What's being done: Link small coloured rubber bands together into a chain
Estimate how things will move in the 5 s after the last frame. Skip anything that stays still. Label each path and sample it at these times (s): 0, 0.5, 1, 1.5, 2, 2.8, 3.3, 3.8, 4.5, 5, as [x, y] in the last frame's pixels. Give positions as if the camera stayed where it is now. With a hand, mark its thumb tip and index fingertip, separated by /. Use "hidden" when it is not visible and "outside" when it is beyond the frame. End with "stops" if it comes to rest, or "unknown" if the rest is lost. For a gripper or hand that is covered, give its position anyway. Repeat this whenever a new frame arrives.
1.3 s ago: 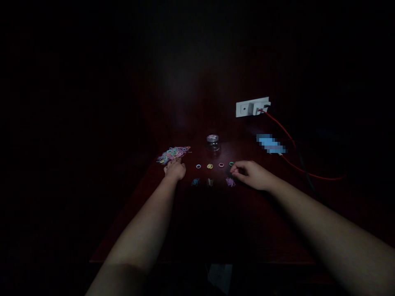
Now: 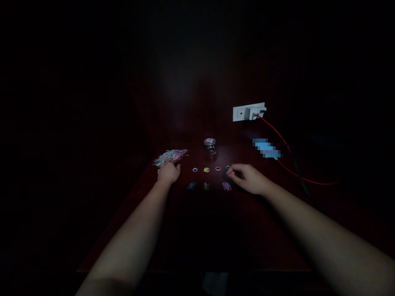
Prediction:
small green rubber band: hidden hidden hidden hidden [193, 158] [222, 175] [221, 176] [221, 177] stops
left hand: [180, 164]/[177, 162] [190, 159]/[188, 157] [187, 158]/[187, 157] [186, 157]/[186, 157] [192, 159]/[191, 158] [220, 177]/[216, 174] [217, 177]/[215, 175] [218, 178]/[219, 176] stops
right hand: [230, 175]/[227, 177] [231, 175]/[228, 177] [230, 175]/[228, 178] [230, 174]/[228, 177] [229, 174]/[227, 177] [225, 177]/[221, 174] [226, 177]/[225, 178] [225, 178]/[224, 179] stops

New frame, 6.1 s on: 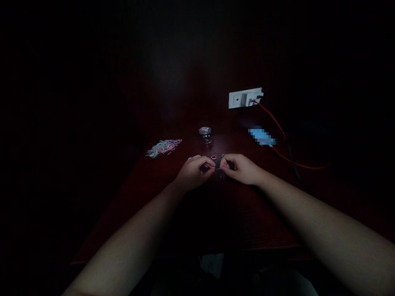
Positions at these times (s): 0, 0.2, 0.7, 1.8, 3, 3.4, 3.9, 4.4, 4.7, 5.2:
small green rubber band: [218, 169] [218, 169] [218, 170] [218, 170] [218, 171] [218, 171] [217, 170] [222, 162] [229, 154] hidden
left hand: [213, 170]/[215, 167] [213, 171]/[215, 168] [214, 171]/[216, 168] [215, 172]/[217, 169] [215, 171]/[217, 169] [214, 174]/[217, 168] [214, 173]/[217, 170] [200, 169]/[203, 166] [197, 172]/[200, 169] [199, 175]/[203, 172]
right hand: [223, 170]/[223, 172] [224, 170]/[223, 171] [222, 170]/[224, 172] [222, 171]/[221, 172] [221, 173]/[220, 173] [220, 172]/[221, 173] [219, 170]/[221, 172] [224, 164]/[225, 163] [231, 154]/[232, 155] [233, 152]/[233, 153]

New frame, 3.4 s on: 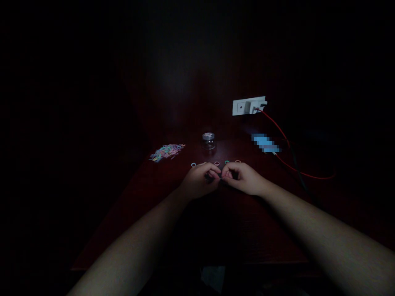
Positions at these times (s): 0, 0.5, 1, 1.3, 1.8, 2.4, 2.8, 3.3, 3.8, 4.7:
small green rubber band: [221, 178] [221, 177] [225, 168] [232, 161] hidden hidden hidden hidden hidden hidden
small light purple rubber band: hidden hidden hidden hidden hidden hidden hidden hidden [183, 157] [219, 171]
left hand: [217, 180]/[220, 174] [217, 180]/[221, 176] [203, 175]/[206, 172] [200, 177]/[203, 174] [201, 181]/[206, 178] [200, 180]/[208, 178] [190, 169]/[197, 165] [174, 165]/[174, 160] [182, 159]/[181, 157] [215, 173]/[215, 166]
right hand: [224, 179]/[224, 180] [222, 176]/[224, 179] [228, 171]/[229, 170] [234, 161]/[235, 162] [236, 159]/[237, 160] [234, 161]/[235, 161] [234, 161]/[234, 162] [234, 162]/[233, 163] [238, 157]/[237, 158] [224, 173]/[222, 172]

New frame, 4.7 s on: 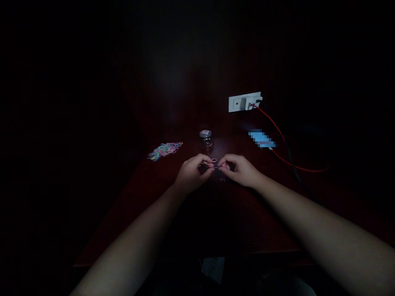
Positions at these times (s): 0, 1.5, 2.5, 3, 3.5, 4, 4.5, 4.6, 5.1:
small light purple rubber band: [216, 168] [217, 169] [217, 170] [217, 171] [217, 169] [217, 170] [223, 173] stops
left hand: [212, 170]/[212, 163] [213, 171]/[214, 166] [215, 171]/[215, 170] [216, 171]/[215, 170] [214, 170]/[214, 170] [214, 170]/[214, 171] [200, 162]/[203, 162] [200, 164]/[202, 164] [202, 175]/[211, 172]
right hand: [221, 169]/[219, 169] [220, 168]/[221, 170] [219, 172]/[219, 170] [220, 172]/[221, 173] [223, 172]/[222, 172] [222, 171]/[222, 173] [228, 173]/[228, 175] [229, 174]/[229, 176] [231, 175]/[231, 176]

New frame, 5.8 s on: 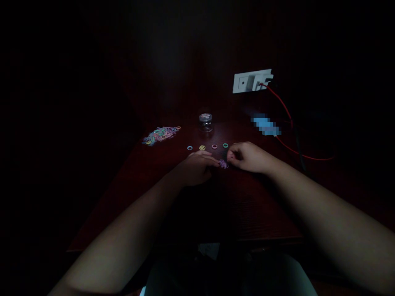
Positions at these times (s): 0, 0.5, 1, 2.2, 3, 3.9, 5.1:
left hand: [207, 173]/[222, 168] [209, 173]/[224, 168] [210, 174]/[224, 167] [212, 173]/[224, 168] [175, 142]/[173, 140] unknown
right hand: [230, 161]/[231, 163] [229, 164]/[227, 164] [229, 163]/[224, 163] [229, 162]/[225, 162] [228, 154]/[229, 157] [228, 148]/[233, 154] [228, 150]/[232, 155]

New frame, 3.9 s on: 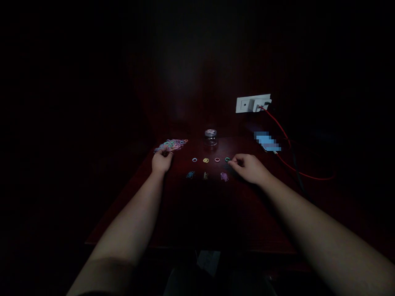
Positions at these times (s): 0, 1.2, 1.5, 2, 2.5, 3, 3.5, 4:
small pink rubber band: hidden hidden hidden [167, 151] [169, 147] [219, 169] [220, 171] [221, 172]
right hand: [229, 162]/[234, 168] [229, 163]/[233, 168] [229, 164]/[233, 168] [228, 165]/[233, 170] [229, 164]/[233, 169] [223, 171]/[223, 170] [224, 170]/[222, 172] [224, 172]/[224, 175]

